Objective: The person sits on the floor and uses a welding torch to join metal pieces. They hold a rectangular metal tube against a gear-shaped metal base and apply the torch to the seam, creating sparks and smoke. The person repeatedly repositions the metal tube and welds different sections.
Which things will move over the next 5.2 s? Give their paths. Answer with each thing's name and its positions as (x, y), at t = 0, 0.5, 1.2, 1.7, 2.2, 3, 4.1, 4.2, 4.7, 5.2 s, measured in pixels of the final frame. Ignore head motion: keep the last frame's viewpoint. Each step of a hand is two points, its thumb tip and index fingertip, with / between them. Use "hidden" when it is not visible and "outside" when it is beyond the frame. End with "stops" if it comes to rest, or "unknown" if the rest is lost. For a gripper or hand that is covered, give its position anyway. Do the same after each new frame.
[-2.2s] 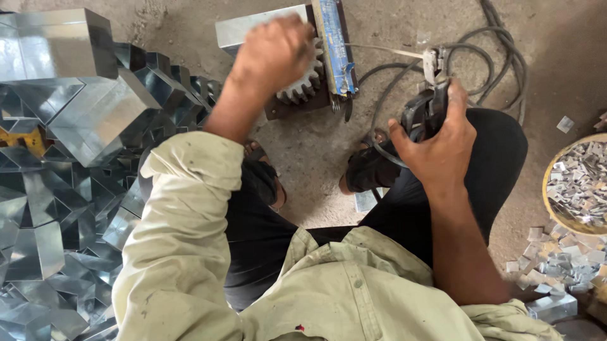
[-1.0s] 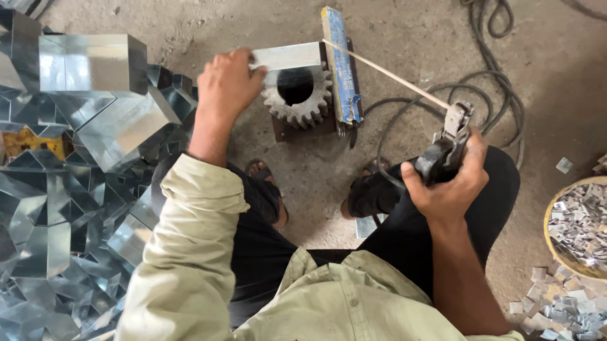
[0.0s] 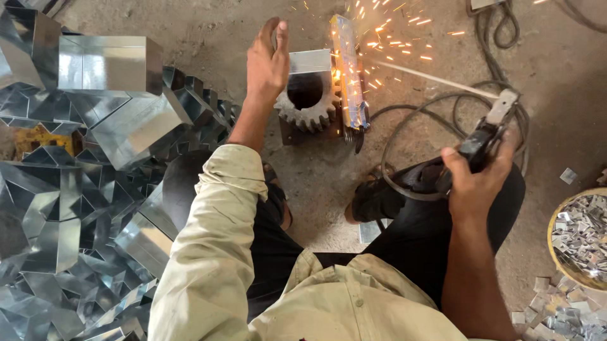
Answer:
welding electrode holder with rod: (484, 137) (448, 153) (453, 154) (453, 153) (455, 153) (487, 137) (457, 149) (453, 148) (450, 146) (455, 149)
left hand: (281, 24)/(275, 17) (278, 22)/(271, 9) (279, 17)/(273, 5) (282, 16)/(275, 3) unknown
right hand: (448, 150)/(487, 127) (408, 167)/(464, 138) (412, 166)/(467, 138) (412, 166)/(468, 137) (415, 165)/(470, 138) (454, 157)/(483, 136) (420, 165)/(469, 137) (413, 165)/(462, 136) (411, 161)/(459, 133) (416, 164)/(467, 137)

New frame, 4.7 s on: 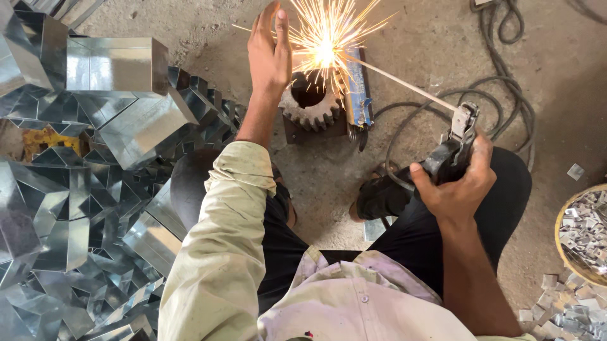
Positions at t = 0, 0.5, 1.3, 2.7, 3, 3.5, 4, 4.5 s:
welding electrode holder with rod: (454, 144) (459, 147) (492, 134) (447, 151) stops
right hand: (414, 159)/(464, 131) (420, 163)/(472, 135) (470, 145)/(487, 137) (405, 166)/(466, 130) (411, 168)/(465, 132) (412, 164)/(472, 132) (408, 164)/(466, 132) (412, 163)/(461, 133)

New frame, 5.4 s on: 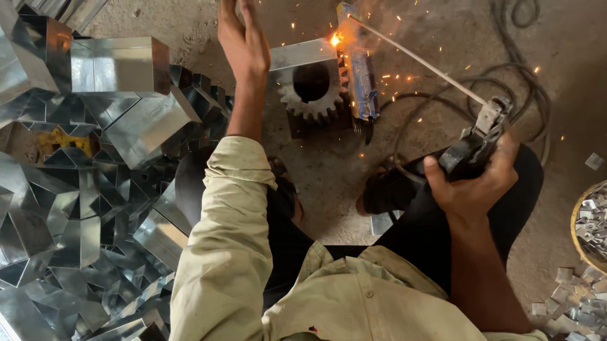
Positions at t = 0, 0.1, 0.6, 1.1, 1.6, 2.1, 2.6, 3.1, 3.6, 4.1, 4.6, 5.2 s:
welding electrode holder with rod: (477, 138) (475, 139) (474, 138) (456, 142) (461, 142) (461, 142) (461, 141) (468, 146) (484, 141) (485, 153) (466, 130) (467, 151)
rectangular sheet-metal tube: (300, 56) (300, 56) (293, 45) (298, 47) (304, 42) (302, 46) (302, 49) (300, 56) (298, 63) (289, 59) (300, 69) (316, 46)
left hand: outside (270, 10)/outside (301, 46)/(287, 47) (300, 46)/(301, 52) (283, 52)/(292, 57) (271, 63)/(281, 65) (272, 65)/(283, 65) (274, 59)/(285, 60) (298, 50)/(300, 48) (300, 52)/(306, 42) (315, 59)/(320, 46) (290, 22)/(288, 9)
right hand: (428, 154)/(486, 126) (428, 154)/(488, 124) (426, 154)/(486, 123) (415, 159)/(474, 124) (420, 158)/(480, 122) (421, 159)/(480, 125) (423, 161)/(478, 120) (433, 169)/(482, 133) (436, 156)/(492, 130) (438, 165)/(499, 137) (424, 141)/(482, 112) (428, 160)/(480, 134)

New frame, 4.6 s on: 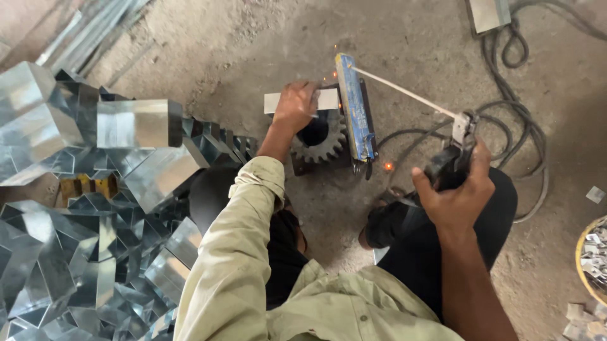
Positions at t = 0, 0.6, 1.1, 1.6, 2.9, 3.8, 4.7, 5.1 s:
welding electrode holder with rod: (453, 154) (458, 174) (458, 173) (458, 175) (474, 175) (448, 184) (440, 183) (439, 181)
rectangular sheet-metal tube: (301, 101) (313, 83) (313, 83) (313, 83) (312, 86) (297, 80) (302, 80) (303, 78)
left hand: (315, 92)/(318, 81) (289, 64)/(287, 53) (286, 52)/(285, 43) (284, 52)/(287, 46) (324, 95)/(313, 56) (298, 78)/(285, 75) (279, 86)/(282, 88) (279, 85)/(287, 89)
right hand: (416, 165)/(467, 138) (422, 183)/(469, 157) (422, 183)/(463, 158) (423, 185)/(470, 158) (433, 184)/(483, 163) (410, 194)/(464, 164) (408, 190)/(456, 163) (405, 188)/(452, 160)

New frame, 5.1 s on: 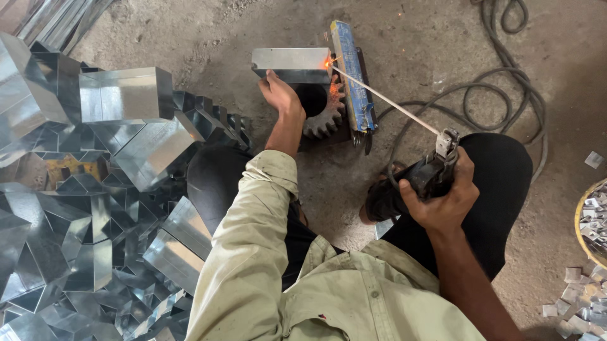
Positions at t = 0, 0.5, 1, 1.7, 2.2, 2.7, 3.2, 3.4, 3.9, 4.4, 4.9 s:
welding electrode holder with rod: (436, 167) (437, 166) (442, 166) (498, 176) (486, 152) (449, 142) (433, 151) (429, 156) (434, 162) (439, 162) (440, 164)
rectangular sheet-metal tube: (291, 64) (292, 63) (295, 59) outside outside outside hidden hidden hidden hidden hidden
rectangular sheet-metal tube: (125, 95) (125, 95) (125, 95) (125, 95) (125, 95) (108, 104) (284, 75) (289, 77) (288, 80) (290, 78) (292, 77)
left hand: (268, 72)/(277, 76) (268, 70)/(274, 74) (272, 68)/(280, 73) outside (121, 52)/(110, 54) (132, 92)/(73, 79) (297, 86)/(279, 59) (293, 95)/(287, 64) (294, 84)/(285, 45) (267, 21)/(259, 3) (251, 14)/(254, 1)
right hand: (402, 175)/(449, 144) (402, 177)/(449, 146) (406, 180)/(447, 150) (463, 173)/(520, 169) (457, 155)/(513, 137) (413, 155)/(464, 125) (394, 163)/(449, 132) (391, 169)/(444, 138) (399, 179)/(447, 144) (404, 175)/(450, 143) (403, 176)/(453, 145)

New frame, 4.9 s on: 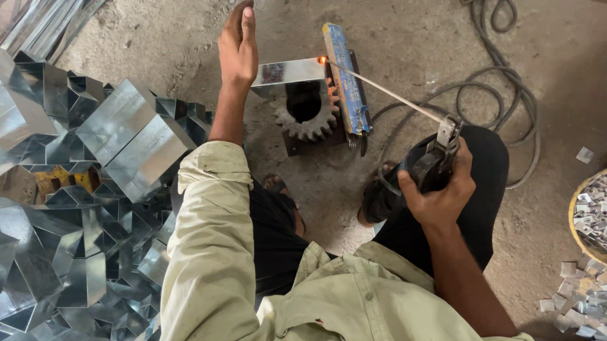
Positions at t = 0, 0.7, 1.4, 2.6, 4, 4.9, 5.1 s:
welding electrode holder with rod: (438, 154) (438, 154) (447, 153) (417, 153) (420, 148) (438, 148) (441, 146)
rectangular sheet-metal tube: (289, 75) (289, 75) (288, 76) (277, 63) (276, 63) (290, 76) (285, 73)
left hand: (246, 13)/outside (250, 11)/outside (303, 89)/(284, 54) (274, 66)/(278, 67) (279, 63)/(283, 67) (308, 83)/(304, 78) (297, 91)/(305, 82)
right hand: (403, 169)/(451, 135) (403, 170)/(445, 141) (408, 166)/(459, 137) (383, 167)/(438, 137) (386, 167)/(432, 129) (397, 163)/(451, 131) (398, 163)/(456, 132)

